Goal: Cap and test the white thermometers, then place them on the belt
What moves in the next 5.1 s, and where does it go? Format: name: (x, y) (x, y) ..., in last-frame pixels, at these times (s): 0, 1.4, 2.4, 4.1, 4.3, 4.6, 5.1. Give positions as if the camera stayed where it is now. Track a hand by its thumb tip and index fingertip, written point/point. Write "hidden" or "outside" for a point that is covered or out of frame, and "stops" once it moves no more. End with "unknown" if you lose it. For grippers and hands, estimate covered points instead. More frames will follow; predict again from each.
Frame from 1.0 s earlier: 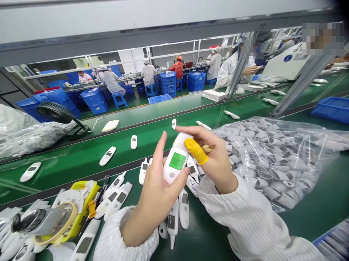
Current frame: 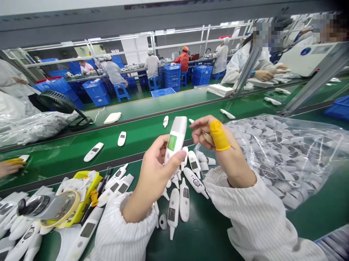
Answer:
white thermometer: (174, 144) (168, 144) (107, 129) outside outside outside (125, 249)
white thermometer: (166, 122) (166, 122) hidden (146, 163) stops
white probe cap: (179, 125) (170, 127) (99, 113) outside outside (85, 240) (127, 215)
small wooden-handled pry tool: hidden (191, 164) hidden hidden (189, 210) (178, 218) (141, 244)
silver coin battery: hidden (171, 148) (109, 129) hidden hidden outside (126, 249)
left hand: (184, 147)/(178, 143) (174, 154)/(169, 123) (117, 132)/(106, 115) outside outside outside/(100, 256) (122, 246)/(138, 216)

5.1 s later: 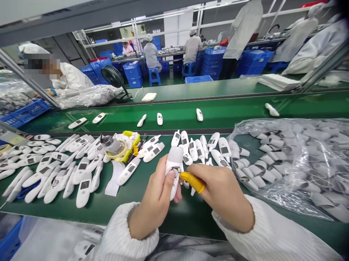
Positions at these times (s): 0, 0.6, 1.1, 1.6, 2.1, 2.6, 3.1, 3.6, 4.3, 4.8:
white thermometer: (173, 173) (194, 179) (197, 167) (200, 164) (205, 161) (183, 156) (198, 140) (184, 118) (174, 117) (174, 117)
white thermometer: (176, 138) (176, 138) (176, 138) (176, 138) (176, 138) (176, 138) (176, 138) (176, 138) (178, 132) (228, 119)
white probe cap: (176, 154) (202, 156) (202, 147) (204, 150) (208, 151) (184, 141) (201, 129) (188, 115) (177, 113) (177, 113)
white probe cap: hidden hidden hidden hidden hidden hidden hidden (247, 148) (255, 141) (281, 93)
small wooden-handled pry tool: (184, 174) (208, 187) (241, 205) (222, 185) (223, 167) (250, 149) (244, 155) (246, 153) (268, 146) (320, 103)
silver coin battery: (174, 173) (198, 171) (214, 172) (203, 167) (191, 160) (183, 155) hidden hidden hidden hidden
left hand: (175, 167)/(181, 160) (196, 179)/(201, 155) (203, 175)/(196, 145) (197, 176)/(194, 144) (200, 177)/(200, 145) (186, 156)/(177, 139) (201, 147)/(193, 126) (187, 121)/(185, 117) (185, 129)/(183, 129) (238, 114)/(235, 106)
right hand: (186, 172)/(191, 184) (202, 169)/(197, 170) (222, 175)/(214, 173) (206, 168)/(206, 174) (198, 167)/(200, 160) (260, 158)/(244, 149) (255, 157)/(245, 152) (256, 155)/(244, 146) (254, 142)/(252, 136) (299, 80)/(283, 86)

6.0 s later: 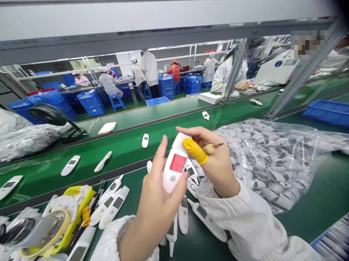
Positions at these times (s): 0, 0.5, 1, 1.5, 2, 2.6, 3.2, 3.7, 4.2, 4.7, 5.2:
white thermometer: (177, 165) (178, 160) (183, 159) (180, 161) (173, 158) (153, 151) (167, 165) (159, 153) (161, 152) (166, 153) (162, 154)
white probe cap: (182, 141) (184, 140) (187, 139) (187, 142) (181, 141) (152, 134) (173, 144) (159, 136) (161, 137) (166, 137) (160, 135)
small wooden-handled pry tool: (209, 149) (208, 149) (211, 146) (209, 143) (190, 148) (171, 153) (187, 164) (178, 186) (184, 182) (188, 157) (211, 149)
silver coin battery: hidden hidden hidden hidden hidden (156, 154) (168, 162) (162, 156) (163, 157) (167, 158) (161, 154)
left hand: (186, 170)/(166, 136) (187, 164)/(174, 171) (188, 166)/(183, 165) (188, 169)/(178, 166) (179, 161)/(168, 155) (153, 148)/(154, 139) (168, 166)/(173, 139) (165, 162)/(153, 130) (166, 164)/(155, 129) (168, 164)/(158, 130) (164, 159)/(155, 131)
right hand: (180, 141)/(178, 130) (181, 141)/(176, 131) (183, 138)/(177, 130) (182, 138)/(180, 134) (189, 136)/(184, 126) (173, 152)/(176, 157) (176, 152)/(166, 157) (167, 161)/(163, 162) (166, 162)/(162, 165) (159, 167)/(170, 148) (195, 148)/(187, 140)

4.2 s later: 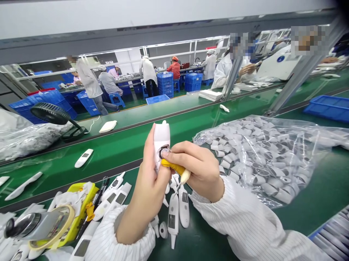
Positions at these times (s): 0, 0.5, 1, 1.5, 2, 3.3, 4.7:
white thermometer: (162, 148) (166, 148) (163, 150) (154, 144) (135, 138) (100, 150) (100, 150)
white thermometer: (164, 123) (164, 123) (164, 123) (164, 123) (164, 123) (165, 139) (182, 152)
white probe cap: (162, 133) (167, 133) (161, 131) (151, 129) (136, 134) (103, 143) (103, 143)
white probe cap: hidden hidden hidden hidden hidden (203, 121) (188, 134)
small wooden-handled pry tool: (185, 176) (189, 152) (211, 145) (215, 153) (215, 148) (232, 119) (211, 142)
silver coin battery: (164, 152) (168, 153) (162, 150) (155, 143) hidden hidden hidden
left hand: (167, 159)/(156, 125) (169, 160)/(158, 127) (165, 155)/(155, 128) (158, 148)/(146, 127) (139, 140)/(134, 137) (171, 142)/(172, 135) (189, 156)/(178, 162)
right hand: (167, 158)/(163, 160) (160, 162)/(171, 144) (196, 144)/(188, 137) (219, 149)/(214, 147) (221, 148)/(212, 144) (205, 113)/(200, 116) (186, 131)/(181, 125)

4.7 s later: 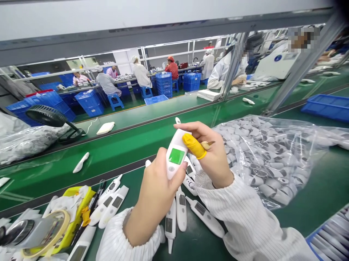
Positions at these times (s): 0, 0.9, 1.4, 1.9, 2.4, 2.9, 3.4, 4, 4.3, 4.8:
white thermometer: (176, 156) (163, 155) (155, 154) (158, 158) (160, 155) (163, 149) (163, 148) (164, 149) (170, 143) (142, 144)
white probe cap: (182, 137) (164, 133) (156, 130) (164, 136) (163, 134) (165, 133) (164, 132) (164, 132) (177, 132) (144, 139)
small wooden-handled pry tool: (206, 146) (180, 136) (175, 151) (174, 155) (202, 164) (184, 158) (178, 150) (212, 147) stops
silver coin battery: hidden hidden (156, 154) (157, 156) (172, 150) (164, 154) (165, 153) (166, 149) hidden hidden
right hand: (180, 135)/(175, 128) (181, 139)/(182, 145) (172, 153)/(177, 160) (164, 157)/(173, 164) (175, 151)/(170, 149) (160, 159)/(170, 155) (162, 159)/(165, 140) (216, 147)/(210, 142) (217, 149)/(210, 144) (217, 149)/(209, 145)

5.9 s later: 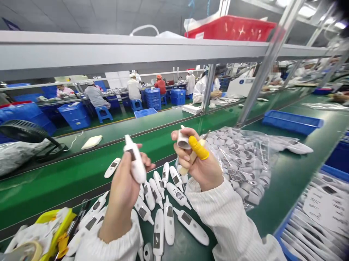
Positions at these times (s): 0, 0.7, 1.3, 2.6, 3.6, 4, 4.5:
white thermometer: (135, 159) (159, 174) (157, 170) (136, 164) (149, 169) (146, 165) (153, 164)
white probe cap: (184, 141) (172, 150) (165, 154) (144, 143) (159, 150) (153, 147) (159, 149)
small wooden-handled pry tool: (191, 159) (189, 149) (181, 158) (157, 161) (172, 166) (161, 184) (171, 161)
silver coin battery: hidden hidden hidden (145, 161) (160, 164) (151, 166) (157, 168)
left hand: (134, 148)/(140, 146) (173, 178)/(159, 148) (171, 173)/(162, 151) (142, 155)/(148, 147) (155, 175)/(163, 156) (155, 173)/(156, 150) (155, 177)/(153, 149)
right hand: (196, 135)/(183, 129) (172, 148)/(170, 143) (162, 156)/(160, 146) (161, 159)/(161, 166) (159, 165)/(158, 169) (154, 172)/(154, 177) (146, 175)/(155, 161)

